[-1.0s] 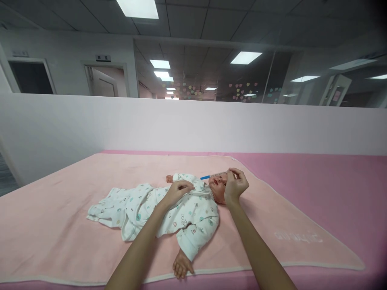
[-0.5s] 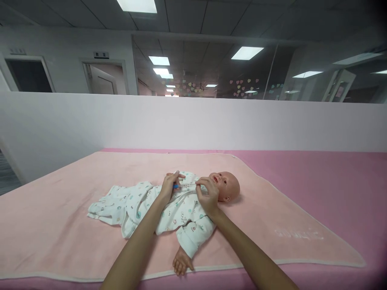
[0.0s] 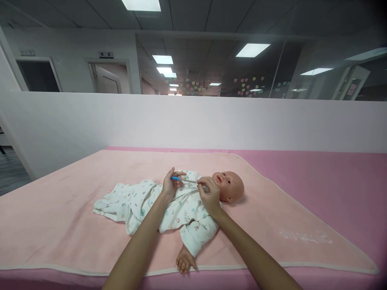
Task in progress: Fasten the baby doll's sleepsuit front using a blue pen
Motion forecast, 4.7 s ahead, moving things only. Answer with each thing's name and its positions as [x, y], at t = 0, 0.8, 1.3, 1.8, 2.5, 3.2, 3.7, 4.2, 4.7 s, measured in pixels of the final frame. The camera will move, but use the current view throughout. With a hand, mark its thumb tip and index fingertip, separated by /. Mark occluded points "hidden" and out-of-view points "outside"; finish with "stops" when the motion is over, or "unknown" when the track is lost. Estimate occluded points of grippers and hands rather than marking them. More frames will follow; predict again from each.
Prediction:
clear pen with blue cap: [184, 180] [188, 181] [194, 179] [258, 234] [251, 223] stops
left hand: [175, 167]/[186, 174] [182, 171]/[188, 170] [183, 171]/[189, 170] [184, 172]/[191, 175] [205, 184]/[207, 180] [202, 191]/[208, 180] [200, 191]/[209, 182] [200, 191]/[208, 184] [201, 190]/[207, 190]
right hand: [201, 184]/[197, 184] [204, 181]/[202, 176] [211, 177]/[210, 173] [277, 257]/[277, 253] [211, 191]/[204, 188] [209, 188]/[206, 187] [208, 188]/[205, 188] [209, 188]/[205, 187] [208, 189]/[206, 184]

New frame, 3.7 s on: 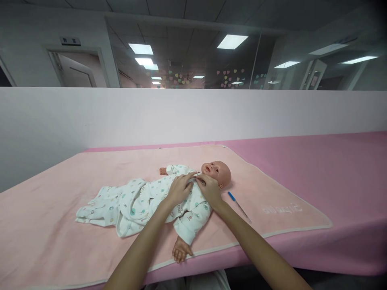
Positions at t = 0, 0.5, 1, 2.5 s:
left hand: [191, 183]/[198, 174] [191, 183]/[198, 175] [192, 182]/[198, 181] [196, 183]/[198, 183]

